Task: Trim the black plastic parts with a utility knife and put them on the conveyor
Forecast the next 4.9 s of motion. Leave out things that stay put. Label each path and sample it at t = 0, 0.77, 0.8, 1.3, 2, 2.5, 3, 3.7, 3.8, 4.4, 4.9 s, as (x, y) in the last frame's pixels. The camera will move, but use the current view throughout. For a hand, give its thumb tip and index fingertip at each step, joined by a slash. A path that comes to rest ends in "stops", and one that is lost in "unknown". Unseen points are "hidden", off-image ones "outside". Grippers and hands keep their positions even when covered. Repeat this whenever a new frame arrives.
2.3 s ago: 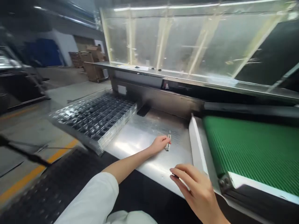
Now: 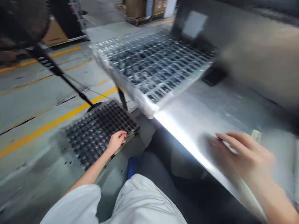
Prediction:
cream-handled utility knife: (256, 137) (264, 144) (264, 143) (269, 135) outside outside (291, 146) (281, 141) (281, 141) (280, 141) (277, 141)
small black plastic part: hidden (225, 136) (225, 136) (247, 126) (286, 133) outside outside (296, 129) (296, 129) (294, 129) (292, 128)
left hand: (124, 135)/(127, 134) (225, 135)/(225, 131) (226, 134)/(225, 131) (244, 127)/(246, 126) outside/(281, 131) outside outside outside/(296, 127) outside/(296, 127) outside/(294, 127) outside/(293, 127)
right hand: (215, 140)/(215, 139) (257, 136)/(258, 131) (256, 136)/(256, 131) (263, 139)/(257, 128) (294, 137)/(279, 138) outside/(290, 145) (274, 133)/(263, 145) (266, 132)/(254, 141) stops

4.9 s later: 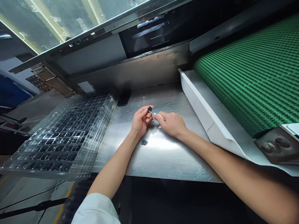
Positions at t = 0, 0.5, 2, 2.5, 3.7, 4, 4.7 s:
cream-handled utility knife: (159, 116) (159, 116) (146, 141) (159, 117) (163, 112) stops
small black plastic part: (144, 142) (144, 142) hidden (148, 119) (153, 113) stops
left hand: (150, 108)/(153, 107) (150, 108)/(153, 107) (137, 104)/(134, 107) (147, 109)/(149, 107) (153, 110)/(158, 110) (152, 110)/(157, 110) (154, 110)/(159, 111)
right hand: (155, 115)/(162, 122) (155, 115)/(162, 122) (144, 144)/(143, 140) (149, 120)/(152, 120) (154, 114)/(159, 115) (155, 115)/(159, 116) (156, 114)/(161, 117)

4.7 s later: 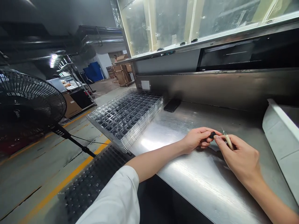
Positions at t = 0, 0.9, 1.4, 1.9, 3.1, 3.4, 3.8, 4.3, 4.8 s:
cream-handled utility knife: (228, 141) (216, 141) (219, 140) (218, 140) (215, 141) (209, 144) (207, 143) (209, 145) (209, 144)
small black plastic part: (212, 135) (209, 130) (209, 130) (208, 129) hidden hidden hidden hidden hidden
left hand: (217, 133)/(220, 136) (212, 128)/(214, 128) (213, 129)/(214, 128) (211, 129)/(214, 129) (198, 124)/(199, 124) (170, 106)/(168, 109) (129, 104)/(129, 103) (129, 97)/(130, 96) (127, 92)/(130, 91)
right hand: (216, 138)/(218, 145) (212, 137)/(224, 151) (214, 136)/(225, 151) (213, 136)/(225, 152) (210, 140)/(220, 152) (201, 143)/(216, 157) stops

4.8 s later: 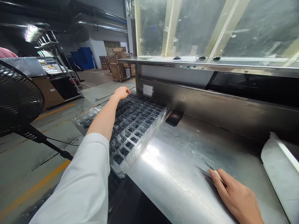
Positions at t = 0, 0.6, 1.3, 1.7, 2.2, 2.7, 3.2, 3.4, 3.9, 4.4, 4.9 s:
cream-handled utility knife: (217, 174) (217, 171) (231, 169) (225, 169) (228, 167) (229, 167) (231, 169) (230, 168) (230, 167) (230, 167) (220, 161)
left hand: (127, 95)/(130, 95) (187, 96)/(186, 94) (255, 170)/(235, 165) (225, 147)/(215, 146) (219, 139)/(212, 147) (238, 162)/(224, 159) (233, 159)/(225, 156) (232, 158)/(224, 157) (231, 157)/(222, 156) (234, 159)/(222, 157) (214, 142)/(207, 144)
right hand: (208, 172)/(222, 187) (217, 170)/(215, 173) (232, 174)/(236, 157) (228, 176)/(228, 158) (231, 177)/(231, 160) (232, 176)/(232, 160) (234, 177)/(223, 164) (233, 177)/(222, 164) (234, 177)/(223, 163) (234, 177)/(223, 163) (229, 177)/(222, 166)

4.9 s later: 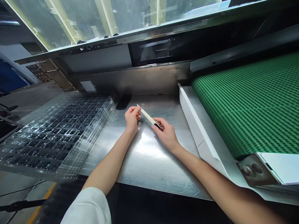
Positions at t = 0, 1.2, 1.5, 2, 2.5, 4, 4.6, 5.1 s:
cream-handled utility knife: (149, 118) (151, 113) stops
left hand: (141, 106)/(139, 110) (153, 110)/(153, 111) (158, 115)/(157, 114) (160, 118)/(158, 115) (161, 119)/(158, 115) (154, 112)/(155, 114) (153, 112)/(155, 114) (157, 112)/(156, 116)
right hand: (153, 126)/(152, 121) (156, 121)/(153, 122) (156, 120)/(154, 122) (156, 120)/(155, 123) (156, 121)/(155, 123) (156, 125)/(151, 121) (156, 127)/(150, 120) (157, 125)/(154, 126)

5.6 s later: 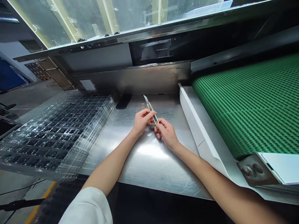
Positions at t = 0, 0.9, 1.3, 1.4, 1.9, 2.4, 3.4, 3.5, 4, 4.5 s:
cream-handled utility knife: (151, 111) (153, 112) (143, 108) (145, 110) (147, 111) (148, 112) (151, 112) (151, 113) (149, 114) (150, 116)
left hand: (156, 111)/(156, 115) (158, 114)/(156, 118) (146, 105)/(146, 111) (147, 106)/(146, 111) (150, 108)/(150, 112) (152, 109)/(151, 114) (154, 110)/(153, 116) (153, 109)/(152, 115) (151, 108)/(151, 114) (153, 110)/(153, 116)
right hand: (155, 124)/(153, 124) (157, 126)/(153, 126) (158, 128)/(153, 122) (157, 127)/(153, 117) (153, 128)/(153, 113) (153, 129)/(154, 112) (155, 124)/(160, 108) (155, 124)/(159, 109) (153, 125)/(150, 114) (153, 126)/(149, 117)

